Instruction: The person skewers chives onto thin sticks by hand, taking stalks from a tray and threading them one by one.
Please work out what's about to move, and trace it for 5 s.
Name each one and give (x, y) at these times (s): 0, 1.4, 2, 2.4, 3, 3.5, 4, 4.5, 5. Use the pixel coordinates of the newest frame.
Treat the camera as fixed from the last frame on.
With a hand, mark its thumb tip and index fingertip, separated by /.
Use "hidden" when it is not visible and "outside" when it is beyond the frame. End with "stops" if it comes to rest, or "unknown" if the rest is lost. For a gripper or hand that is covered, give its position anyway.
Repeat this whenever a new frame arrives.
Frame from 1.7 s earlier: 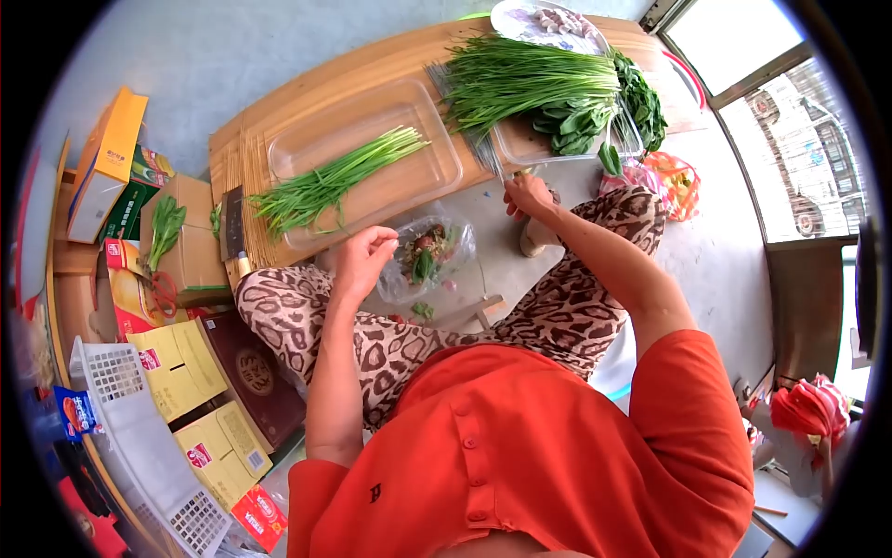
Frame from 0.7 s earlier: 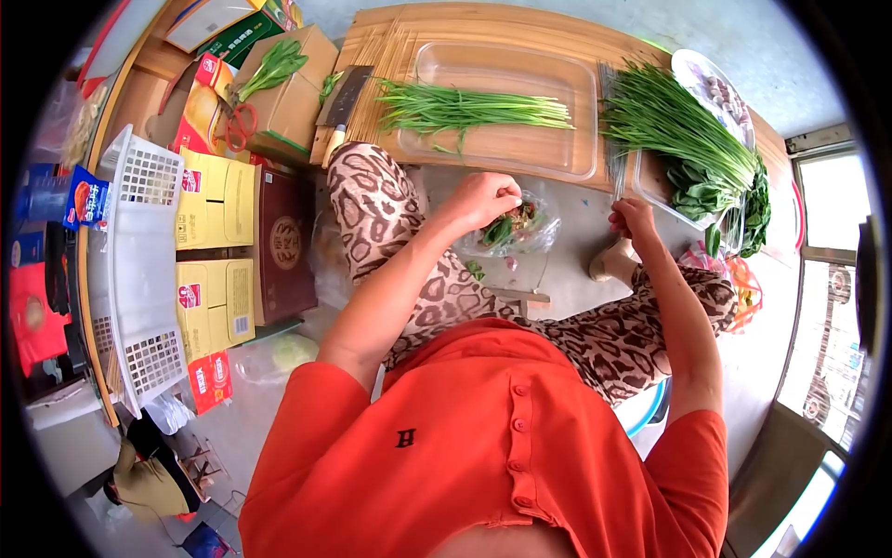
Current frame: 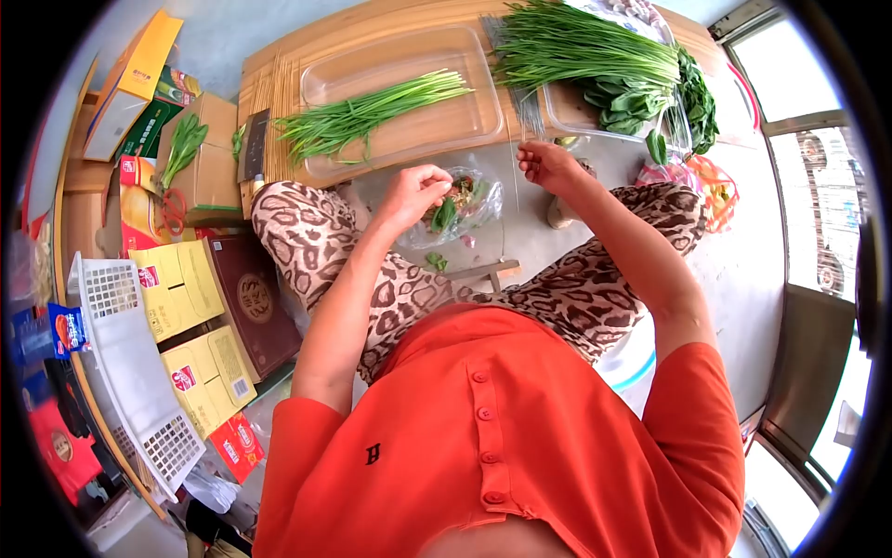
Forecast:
thin metal skewer: (527, 133) (543, 156) (505, 164) (526, 125) (588, 89) (573, 93) (566, 98) (556, 99) (559, 128)
small bunch of chives: hidden hidden hidden hidden hidden hidden (393, 98) (394, 79) (358, 88)
left hand: (448, 185)/(450, 183) (498, 173)/(511, 185) (494, 190)/(514, 201) (495, 188)/(507, 198) (435, 144)/(442, 149) (432, 88)/(433, 69) (432, 92)/(433, 81) (418, 48)/(412, 43) (344, 12)/outside
right hand: (522, 145)/(521, 149) (555, 178)/(547, 183) (516, 259)/(514, 266) (537, 111)/(518, 113) (611, 74)/(596, 67) (580, 82)/(568, 82) (570, 85)/(559, 86) (558, 86)/(548, 88) (562, 87)/(549, 89)

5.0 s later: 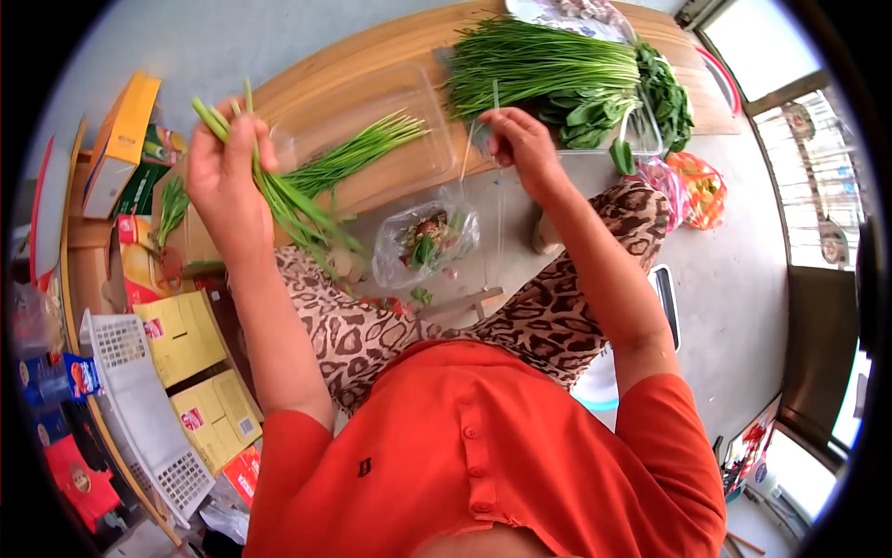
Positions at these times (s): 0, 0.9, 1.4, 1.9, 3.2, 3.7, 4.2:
thin metal skewer: (498, 160) (405, 238) (424, 242) (433, 241) (440, 248) (449, 239) (453, 235)
small bunch of chives: (268, 181) (333, 233) (345, 239) (348, 237) (341, 246) (350, 249) (350, 240)
left hand: (240, 119)/(240, 104) (306, 174)/(310, 167) (328, 176)/(333, 171) (330, 175)/(340, 172) (336, 185)/(346, 180) (359, 188)/(365, 185) (324, 180)/(333, 161)
right hand: (494, 117)/(482, 121) (353, 197)/(336, 201) (374, 200)/(352, 191) (379, 200)/(353, 188) (382, 208)/(355, 200) (383, 195)/(373, 203) (386, 187)/(380, 197)

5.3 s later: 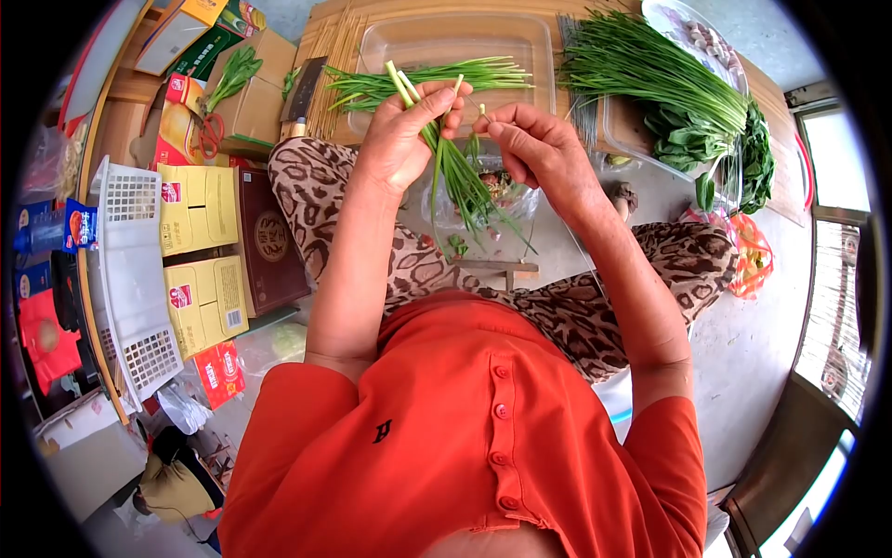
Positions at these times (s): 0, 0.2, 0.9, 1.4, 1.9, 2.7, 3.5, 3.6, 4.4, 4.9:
thin metal skewer: (544, 193) (544, 193) (545, 194) (543, 194) (546, 195) (568, 195) (552, 192) stops
small bunch of chives: (446, 156) (447, 157) (445, 155) (438, 154) (428, 155) (431, 156) (436, 163) (437, 162) (432, 163) (429, 163)
left hand: (448, 90)/(463, 87) (449, 92)/(463, 87) (449, 91)/(463, 87) (450, 96)/(464, 94) (449, 103)/(463, 104) (431, 85)/(441, 81) (445, 92)/(455, 87) (448, 91)/(458, 88) unknown
right hand: (495, 126)/(480, 132) (495, 125)/(480, 132) (496, 127)/(480, 132) (494, 129)/(480, 136) (491, 132)/(482, 142) (519, 108)/(509, 119) (499, 130)/(484, 133) (499, 129)/(484, 134) unknown

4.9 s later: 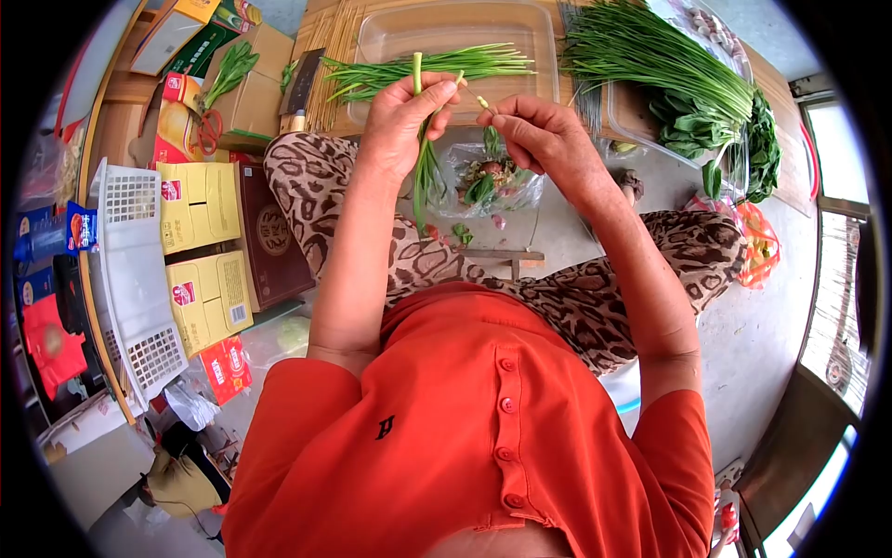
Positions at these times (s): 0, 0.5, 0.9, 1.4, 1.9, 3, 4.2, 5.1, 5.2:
small bunch of chives: (429, 151) (424, 154) (451, 151) (503, 127) (482, 130) (487, 131) (484, 132) (464, 137) (435, 145)
left hand: (448, 83)/(456, 81) (448, 89)/(455, 88) (467, 102)/(471, 101) (451, 78)/(445, 73) (445, 78)/(453, 72) (452, 82)/(466, 81) (452, 83)/(465, 83) (467, 98)/(479, 92) (457, 95)/(470, 95)
right hand: (500, 119)/(483, 126) (496, 121)/(484, 131) (494, 120)/(487, 132) (510, 109)/(500, 119) (504, 112)/(492, 122) (503, 117)/(493, 125) (504, 119)/(492, 128) (509, 114)/(500, 125) (515, 118)/(507, 126)

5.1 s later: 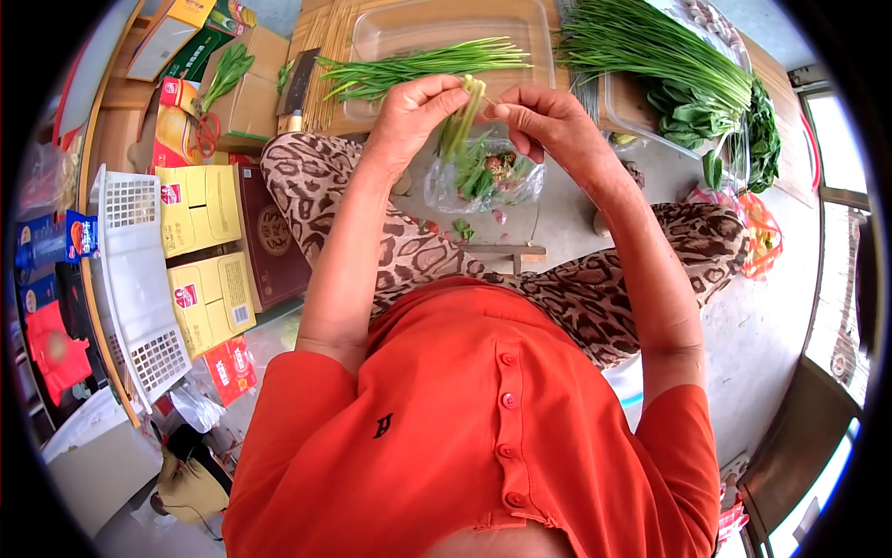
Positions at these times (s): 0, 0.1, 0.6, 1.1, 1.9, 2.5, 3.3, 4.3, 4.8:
thin metal skewer: (560, 162) (559, 159) (571, 167) (648, 133) (648, 128) (618, 132) (609, 133) (590, 96) (695, 157)
small bunch of chives: (459, 131) (430, 140) (449, 151) (572, 93) (574, 86) (555, 92) (548, 103) (510, 98) (615, 145)
small bunch of chives: hidden hidden hidden hidden (439, 70) (376, 38) (356, 132) (361, 120) (317, 139)
left hand: (460, 92)/(472, 85) (450, 90)/(463, 89) (483, 105)/(493, 105) (484, 62)/(487, 55) (503, 71)/(501, 60) outside (377, 81)/(372, 83) (365, 64)/(366, 45) (302, 67)/(296, 45)
right hand: (503, 107)/(494, 118) (509, 111)/(502, 119) (511, 110)/(506, 118) (618, 81)/(608, 87) (621, 75)/(611, 80) (593, 75)/(582, 82) (581, 89)/(573, 95) (576, 71)/(569, 86) (687, 132)/(675, 150)

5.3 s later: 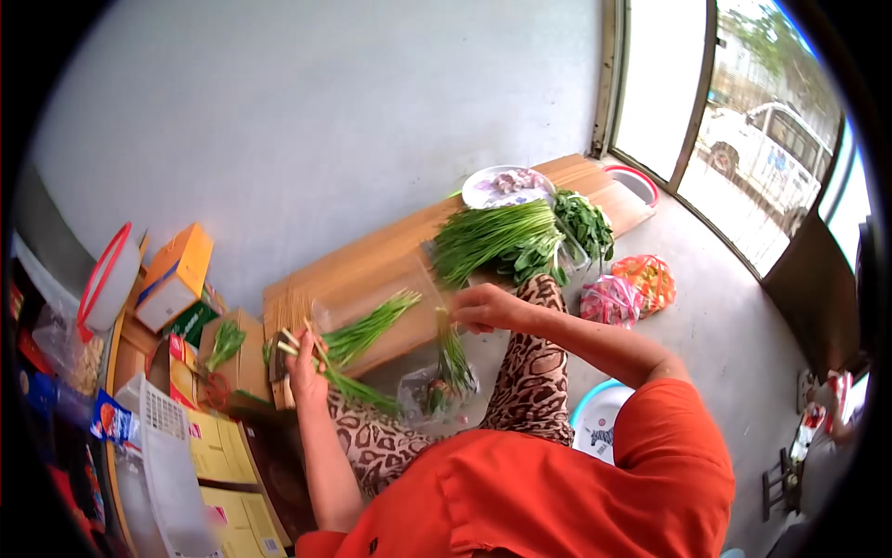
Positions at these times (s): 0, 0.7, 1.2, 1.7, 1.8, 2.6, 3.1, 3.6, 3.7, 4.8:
thin metal skewer: (457, 314) (441, 314) (427, 307) (414, 327) (412, 335) (414, 340) (416, 341) stops
small bunch of chives: (452, 352) (429, 339) (402, 326) (385, 331) (382, 338) stops
small bunch of chives: (334, 377) (355, 354) (350, 338) (364, 351) (368, 354) stops
left hand: (308, 333)/(308, 327) (331, 314)/(337, 312) (337, 299)/(342, 297) (358, 315)/(362, 312) (361, 315)/(365, 312) (366, 315)/(371, 312) (365, 316)/(371, 312) (362, 315)/(368, 312) (363, 316)/(370, 313) (369, 317)/(377, 319)
right hand: (456, 315)/(456, 322) (440, 312)/(441, 319) (416, 300)/(417, 307) (399, 318)/(401, 324) (396, 323)/(398, 329) (396, 326)/(397, 331) unknown

